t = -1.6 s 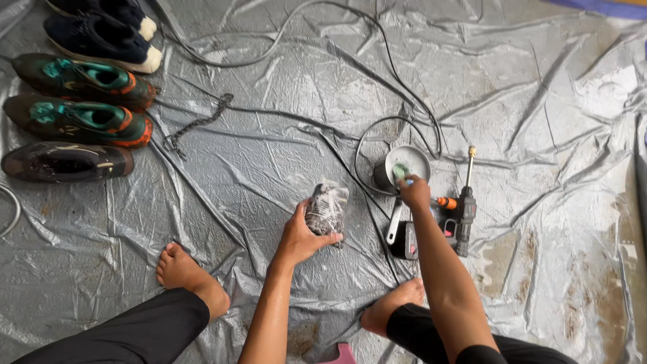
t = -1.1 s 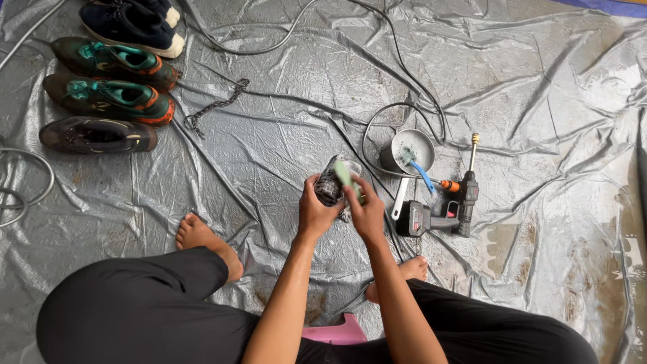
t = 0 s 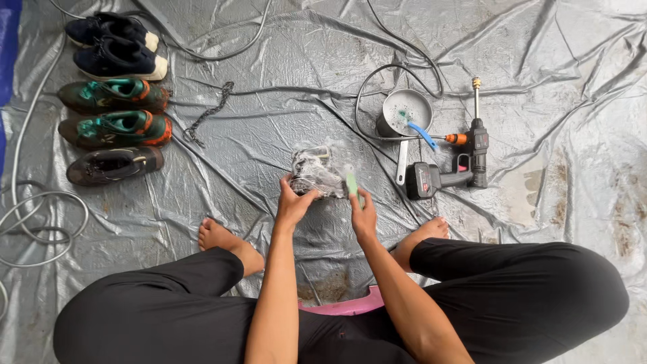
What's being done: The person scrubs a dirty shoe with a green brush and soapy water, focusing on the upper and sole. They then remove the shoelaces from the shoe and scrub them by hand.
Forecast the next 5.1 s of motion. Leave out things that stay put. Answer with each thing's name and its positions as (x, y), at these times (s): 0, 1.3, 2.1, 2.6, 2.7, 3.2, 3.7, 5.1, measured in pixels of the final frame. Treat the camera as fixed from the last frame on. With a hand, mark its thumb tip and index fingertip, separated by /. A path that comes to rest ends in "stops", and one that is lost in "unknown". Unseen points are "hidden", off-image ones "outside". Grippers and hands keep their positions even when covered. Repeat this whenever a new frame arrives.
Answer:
soapy dark shoe: (314, 172) (318, 179) (316, 178) (307, 177) (303, 178) (313, 177) stops
green scrub brush: (352, 185) (349, 182) (356, 185) (328, 186) (333, 185) (352, 182) (302, 189) (334, 185)
left hand: (320, 193)/(291, 176) (328, 203)/(297, 174) (324, 195)/(291, 181) (315, 193)/(287, 185) (310, 193)/(286, 186) (318, 196)/(289, 185) (288, 183)/(290, 178) (293, 174)/(294, 180)
right hand: (350, 193)/(356, 187) (348, 189)/(352, 187) (353, 192)/(359, 191) (323, 194)/(328, 185) (332, 190)/(339, 183) (350, 189)/(357, 185) (302, 198)/(307, 188) (329, 190)/(336, 186)

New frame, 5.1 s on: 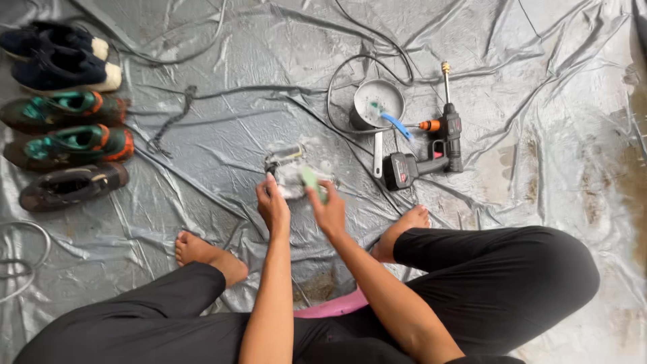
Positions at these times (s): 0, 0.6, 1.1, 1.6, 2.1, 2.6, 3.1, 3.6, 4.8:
soapy dark shoe: (290, 173) (294, 166) (305, 161) (312, 182) (316, 177) (312, 175) (284, 178) (279, 182) (279, 175)
green scrub brush: (311, 182) (382, 107) (319, 132) (318, 160) (303, 191) (304, 179) (312, 185) (299, 191) (305, 190)
left hand: (268, 176)/(270, 181) (298, 173)/(267, 176) (319, 172)/(287, 160) (325, 198)/(298, 172) (325, 195)/(304, 171) (324, 196)/(295, 183) (292, 182)/(264, 190) (281, 178)/(263, 191) (274, 179)/(258, 189)
right hand: (307, 188)/(314, 183) (379, 113)/(388, 109) (325, 141)/(324, 131) (317, 170)/(321, 162) (308, 203)/(306, 188) (306, 193)/(306, 177) (314, 196)/(317, 192) (299, 202)/(302, 197) (300, 199)/(303, 192)

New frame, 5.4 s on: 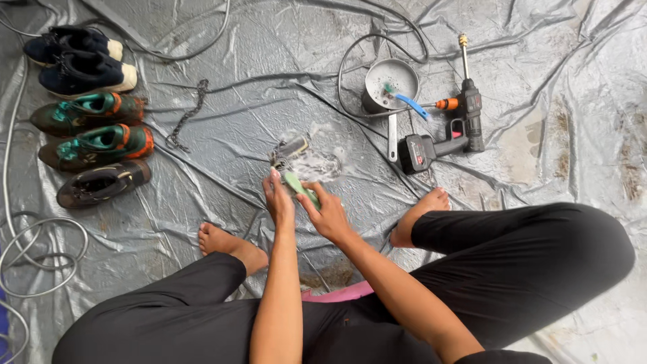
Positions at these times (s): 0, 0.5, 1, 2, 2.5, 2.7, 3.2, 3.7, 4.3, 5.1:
soapy dark shoe: (294, 163) (300, 156) (308, 171) (323, 187) (319, 185) (319, 191) (323, 182) (325, 188) (329, 191) (327, 180)
green scrub brush: (297, 186) (336, 162) (330, 157) (329, 166) (343, 160) (318, 171) (339, 156) (326, 172) (322, 184) (344, 164)
left hand: (273, 170)/(276, 176) (318, 170)/(284, 166) (320, 183)/(298, 146) (336, 184)/(306, 166) (331, 184)/(307, 161) (338, 183)/(313, 158) (341, 185)/(308, 158) (344, 183)/(309, 159) (352, 179)/(319, 157) (345, 179)/(312, 154)
right hand: (299, 196)/(301, 188) (335, 171)/(337, 168) (331, 164)/(335, 153) (328, 163)/(338, 162) (345, 156)/(357, 156) (317, 169)/(335, 160) (340, 150)/(367, 149) (344, 144)/(354, 162) (340, 155)/(350, 171) (356, 137)/(366, 151)

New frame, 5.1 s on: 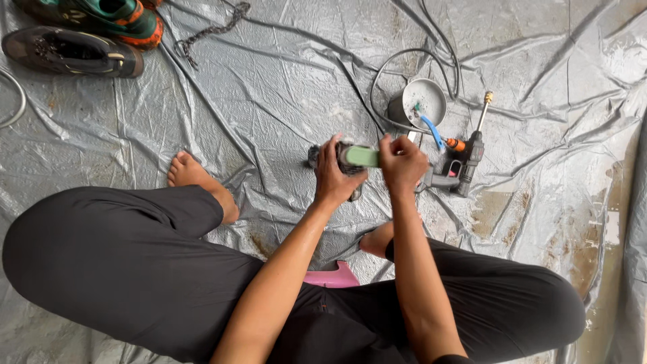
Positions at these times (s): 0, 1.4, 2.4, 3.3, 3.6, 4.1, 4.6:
green scrub brush: (363, 157) (372, 156) (355, 158) (375, 155) (378, 156) (363, 155) (364, 161)
left hand: (363, 172)/(340, 133) (364, 174)/(337, 134) (362, 176)/(338, 135) (363, 172)/(336, 131) (364, 170)/(336, 130) (375, 175)/(345, 137) (378, 181)/(351, 144)
right hand: (387, 137)/(390, 154) (396, 142)/(386, 153) (384, 140)/(382, 152) (399, 145)/(394, 155) (403, 145)/(400, 159) (396, 135)/(393, 152) (395, 142)/(391, 158)

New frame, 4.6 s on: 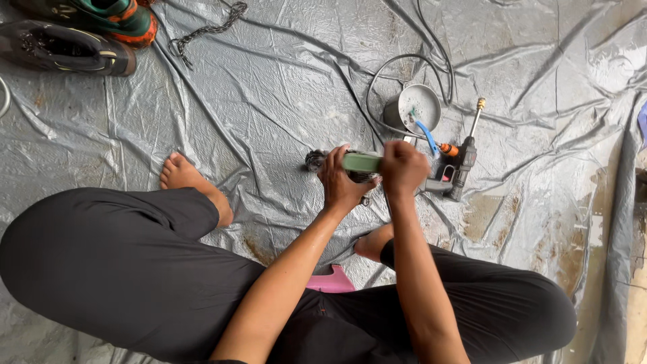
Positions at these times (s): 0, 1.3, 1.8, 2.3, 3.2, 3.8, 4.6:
soapy dark shoe: (349, 173) (323, 173) (323, 145) (327, 143) (331, 144) (333, 145) (335, 140)
green scrub brush: (362, 163) (339, 152) (344, 151) (320, 160) (348, 160) (352, 169) (349, 157)
left hand: (375, 183)/(349, 145) (344, 171)/(311, 133) (321, 129)/(294, 139) (321, 133)/(305, 128) (333, 139)/(308, 143) (333, 141)/(311, 144) (337, 138)/(312, 142)
right hand: (393, 143)/(389, 160) (354, 141)/(356, 157) (367, 140)/(360, 156) (341, 148)/(336, 164) (364, 154)/(357, 164) (365, 163)/(359, 173) (354, 142)/(350, 158)

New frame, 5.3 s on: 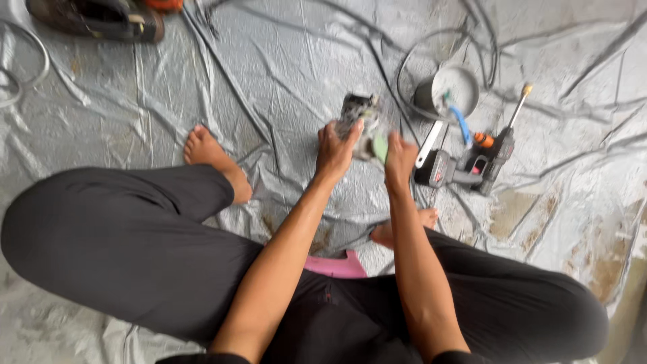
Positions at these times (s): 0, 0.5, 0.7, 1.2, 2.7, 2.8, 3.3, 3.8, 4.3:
soapy dark shoe: (360, 123) (360, 122) (359, 119) (361, 121) (318, 123) (316, 119) (310, 121) (325, 114) (329, 109)
green scrub brush: (381, 149) (377, 147) (384, 149) (368, 141) (346, 158) (329, 139) (330, 148) (349, 137) (375, 132)
left hand: (362, 122)/(338, 125) (363, 120)/(340, 123) (363, 116)/(342, 120) (364, 119)/(342, 123) (300, 109)/(289, 120) (311, 114)/(295, 120) (318, 133)/(282, 127) (327, 137)/(309, 123) (318, 129)/(305, 119)
right hand: (391, 134)/(387, 154) (395, 133)/(389, 150) (402, 137)/(396, 150) (390, 123)/(386, 145) (368, 158)/(358, 171) (354, 138)/(343, 148) (347, 155)/(346, 162) (378, 132)/(364, 142) (411, 122)/(396, 131)

